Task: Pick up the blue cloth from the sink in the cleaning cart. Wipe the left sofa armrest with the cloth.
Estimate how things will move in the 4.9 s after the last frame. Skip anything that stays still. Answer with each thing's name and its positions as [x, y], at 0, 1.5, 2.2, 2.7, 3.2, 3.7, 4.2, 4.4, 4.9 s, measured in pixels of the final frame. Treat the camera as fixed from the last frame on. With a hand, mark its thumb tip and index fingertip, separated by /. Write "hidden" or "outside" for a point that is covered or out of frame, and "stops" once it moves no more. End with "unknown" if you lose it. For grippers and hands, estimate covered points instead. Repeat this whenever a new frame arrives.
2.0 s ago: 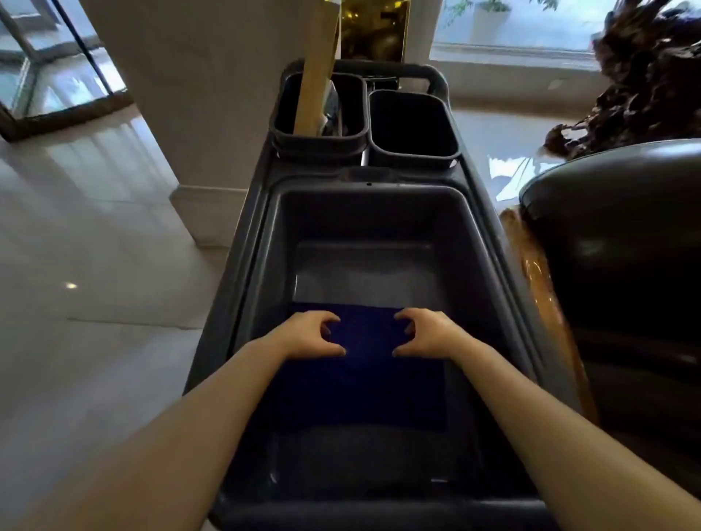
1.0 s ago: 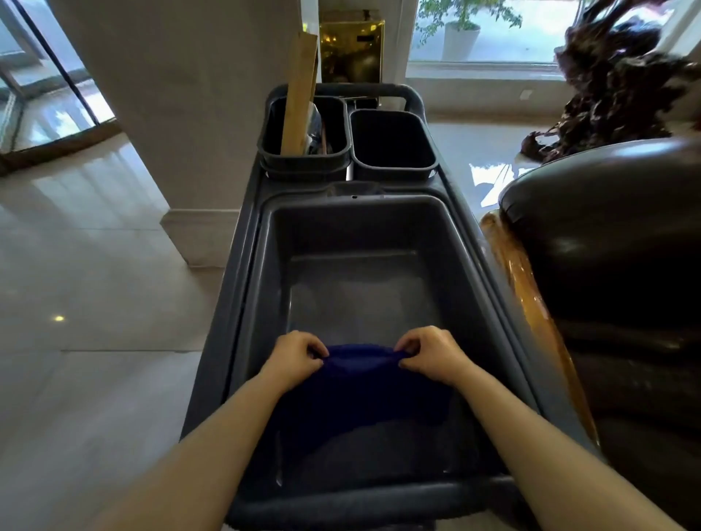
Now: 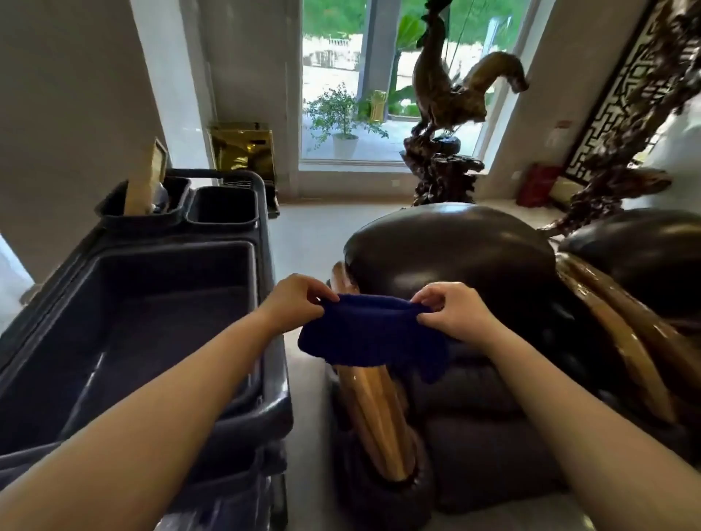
blue cloth: [375, 331] [378, 359] [358, 325] [351, 303] [350, 302] [357, 320] [401, 287] [450, 278] [679, 316]
left hand: [314, 311]/[337, 302] [366, 353]/[357, 335] [357, 318]/[352, 304] [350, 304]/[344, 289] [350, 301]/[344, 285] [352, 313]/[355, 308] [387, 283]/[392, 276] [433, 269]/[438, 264] [645, 302]/[650, 297]
right hand: [417, 322]/[410, 309] [384, 346]/[390, 328] [357, 319]/[360, 305] [355, 300]/[354, 285] [354, 298]/[352, 284] [364, 314]/[361, 311] [411, 286]/[408, 278] [464, 276]/[459, 268] [695, 311]/[684, 302]

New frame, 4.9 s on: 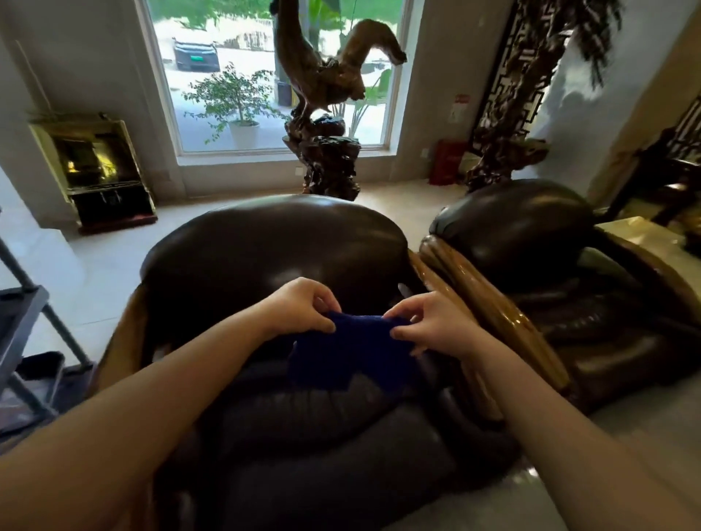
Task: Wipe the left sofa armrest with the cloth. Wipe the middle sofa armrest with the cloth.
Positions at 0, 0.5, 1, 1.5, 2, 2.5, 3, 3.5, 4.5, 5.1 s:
blue cloth: [355, 349] [487, 335] [505, 288] [499, 319] [467, 311] [464, 308] [450, 294] [438, 278] [425, 264] [436, 274]
left hand: [332, 329]/[340, 320] [464, 321]/[468, 313] [485, 284]/[488, 279] [484, 316]/[485, 309] [457, 307]/[458, 301] [457, 303]/[446, 292] [443, 291]/[432, 278] [438, 287]/[436, 272] [424, 268]/[417, 255] [433, 277]/[431, 268]
right hand: [390, 335]/[379, 323] [511, 322]/[501, 315] [516, 280]/[510, 275] [504, 310]/[499, 305] [470, 304]/[464, 300] [466, 303]/[465, 289] [449, 289]/[451, 277] [441, 285]/[440, 268] [427, 268]/[421, 255] [444, 276]/[439, 269]

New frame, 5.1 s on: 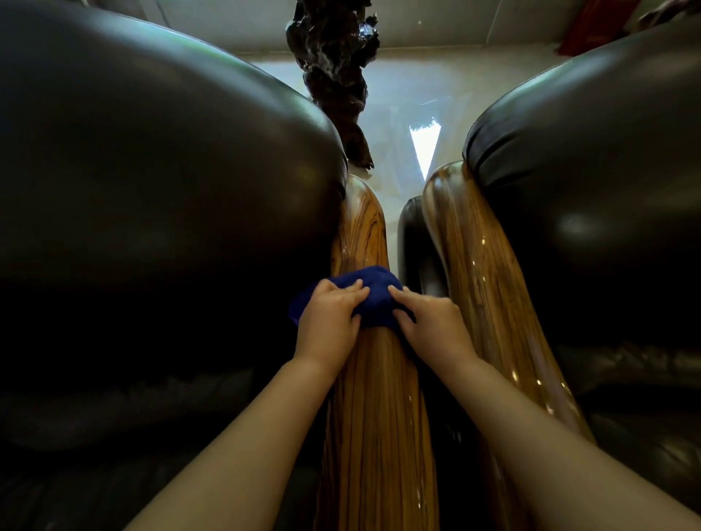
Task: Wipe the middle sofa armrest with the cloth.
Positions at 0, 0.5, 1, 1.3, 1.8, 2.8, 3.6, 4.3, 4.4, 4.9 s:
blue cloth: [372, 298] [410, 436] outside outside outside [547, 417] [497, 291] [486, 267] [493, 281] [620, 398]
left hand: [357, 307]/[364, 275] [378, 438]/[393, 400] outside outside outside [533, 399]/[525, 351] [495, 302]/[484, 251] [484, 276]/[477, 236] [489, 294]/[484, 256] [593, 378]/[596, 352]
right hand: [394, 308]/[389, 283] [448, 425]/[436, 404] outside outside outside/[674, 515] [546, 385]/[567, 337] [505, 300]/[521, 253] [498, 273]/[500, 235] [507, 292]/[507, 257] [657, 394]/[648, 361]

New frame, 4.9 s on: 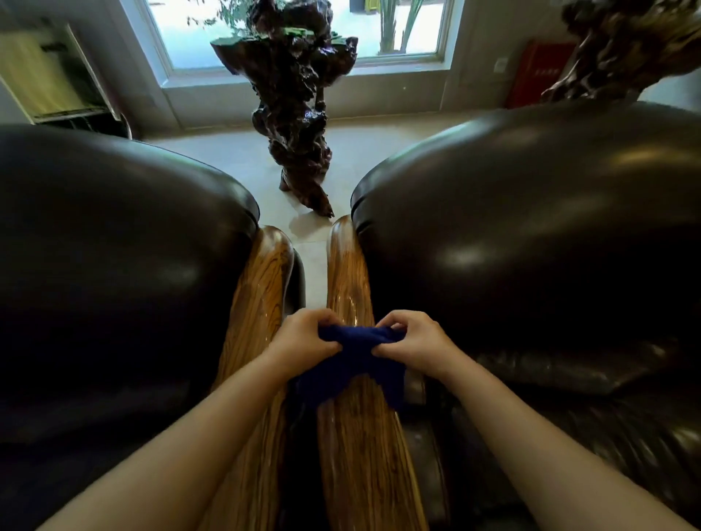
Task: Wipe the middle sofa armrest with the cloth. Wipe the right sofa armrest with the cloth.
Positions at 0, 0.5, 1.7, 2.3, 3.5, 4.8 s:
blue cloth: [354, 355] outside outside outside outside outside
left hand: [339, 343]/[346, 328] [697, 517]/outside outside outside outside outside
right hand: [373, 351]/[371, 332] outside outside outside outside outside

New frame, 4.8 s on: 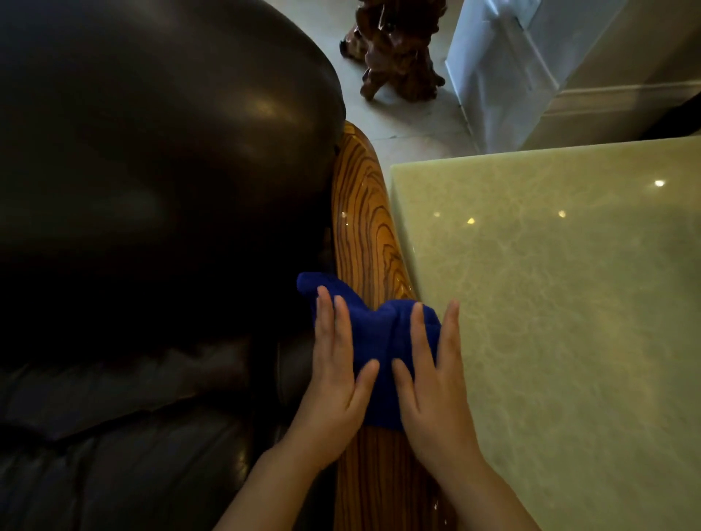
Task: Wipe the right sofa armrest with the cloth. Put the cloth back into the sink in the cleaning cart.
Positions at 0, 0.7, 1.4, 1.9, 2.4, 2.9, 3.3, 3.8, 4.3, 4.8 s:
blue cloth: [379, 353] [370, 263] [370, 257] [369, 367] hidden hidden hidden hidden hidden hidden
left hand: [382, 362]/[336, 299] [374, 260]/[354, 209] [347, 274]/[350, 231] [316, 341]/[338, 303] unknown
right hand: [388, 357]/[415, 303] [376, 263]/[389, 220] [393, 264]/[392, 234] [449, 310]/[412, 285] unknown

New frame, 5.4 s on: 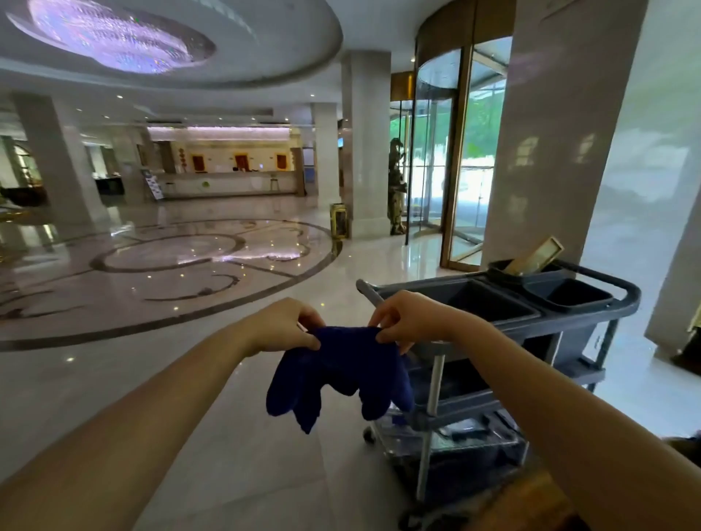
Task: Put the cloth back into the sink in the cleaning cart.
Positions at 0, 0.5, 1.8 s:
blue cloth: [344, 362] [369, 269] [430, 326]
left hand: [320, 345]/[331, 333] [359, 255]/[365, 252] [428, 314]/[435, 316]
right hand: [376, 337]/[365, 331] [392, 257]/[389, 255] [445, 326]/[446, 327]

